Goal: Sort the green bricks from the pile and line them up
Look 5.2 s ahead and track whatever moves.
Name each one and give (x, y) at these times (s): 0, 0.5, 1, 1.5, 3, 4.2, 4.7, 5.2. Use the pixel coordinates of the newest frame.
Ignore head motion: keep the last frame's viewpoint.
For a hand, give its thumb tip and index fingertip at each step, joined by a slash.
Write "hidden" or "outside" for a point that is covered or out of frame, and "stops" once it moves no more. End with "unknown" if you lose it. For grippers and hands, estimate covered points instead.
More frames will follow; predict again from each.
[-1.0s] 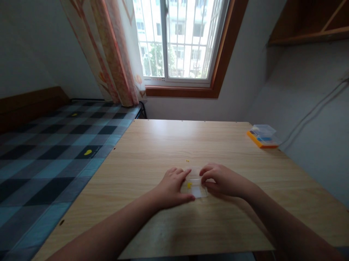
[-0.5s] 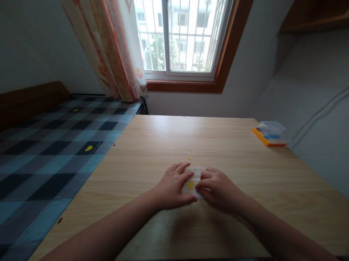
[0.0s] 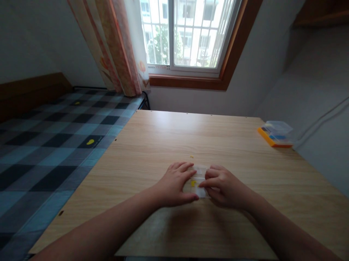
tiny yellow brick: (193, 157) (193, 157) (193, 157) (193, 157) (193, 157) (193, 157) (192, 156) (199, 154)
right hand: (208, 188)/(200, 191) (204, 186)/(195, 186) (203, 188)/(199, 192) (203, 189)/(200, 192) (202, 194)/(197, 196) (208, 156)/(204, 157) (194, 156)/(192, 156) (201, 154)/(200, 157)

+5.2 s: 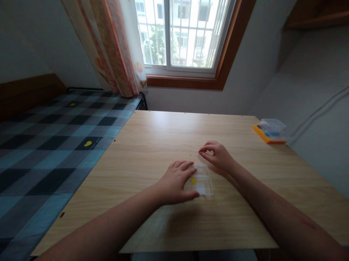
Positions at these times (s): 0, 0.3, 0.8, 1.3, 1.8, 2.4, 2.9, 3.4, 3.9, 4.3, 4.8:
right hand: (201, 152)/(200, 155) (206, 184)/(203, 188) (206, 185)/(202, 189) (208, 189)/(202, 191) (207, 187)/(199, 189) (206, 187)/(200, 189) (205, 186)/(198, 188) (204, 187)/(201, 190) (211, 155)/(205, 156) (193, 153)/(192, 153) (196, 153)/(195, 154)

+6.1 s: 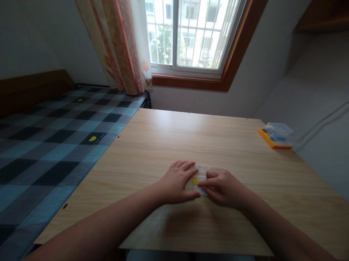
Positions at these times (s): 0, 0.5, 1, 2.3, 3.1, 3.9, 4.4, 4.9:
small clear plastic box: (200, 182) (200, 182) (200, 182) (200, 182) (200, 176) (201, 173) (253, 156) (292, 137)
left hand: (199, 197)/(199, 172) (198, 197)/(199, 172) (199, 198)/(199, 173) (198, 196)/(201, 162) (196, 181)/(197, 165) (194, 171)/(195, 164) (188, 164)/(189, 155) (190, 166)/(190, 157)
right hand: (205, 189)/(200, 191) (204, 187)/(200, 190) (204, 189)/(201, 192) (209, 164)/(204, 162) (206, 183)/(205, 183) (203, 185)/(203, 178) (254, 162)/(251, 156) (291, 139)/(291, 135)

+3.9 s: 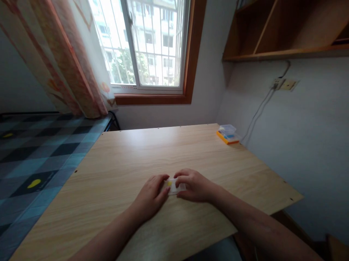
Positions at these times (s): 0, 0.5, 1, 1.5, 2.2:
small clear plastic box: (174, 186) (213, 158) (238, 135) (233, 136) (231, 135)
left hand: (167, 187)/(169, 178) (161, 181)/(162, 172) (164, 183)/(163, 174) (164, 185)/(163, 175) (162, 185)/(164, 177)
right hand: (178, 198)/(176, 190) (215, 162)/(212, 157) (238, 136)/(237, 133) (235, 138)/(232, 135) (240, 164)/(238, 152)

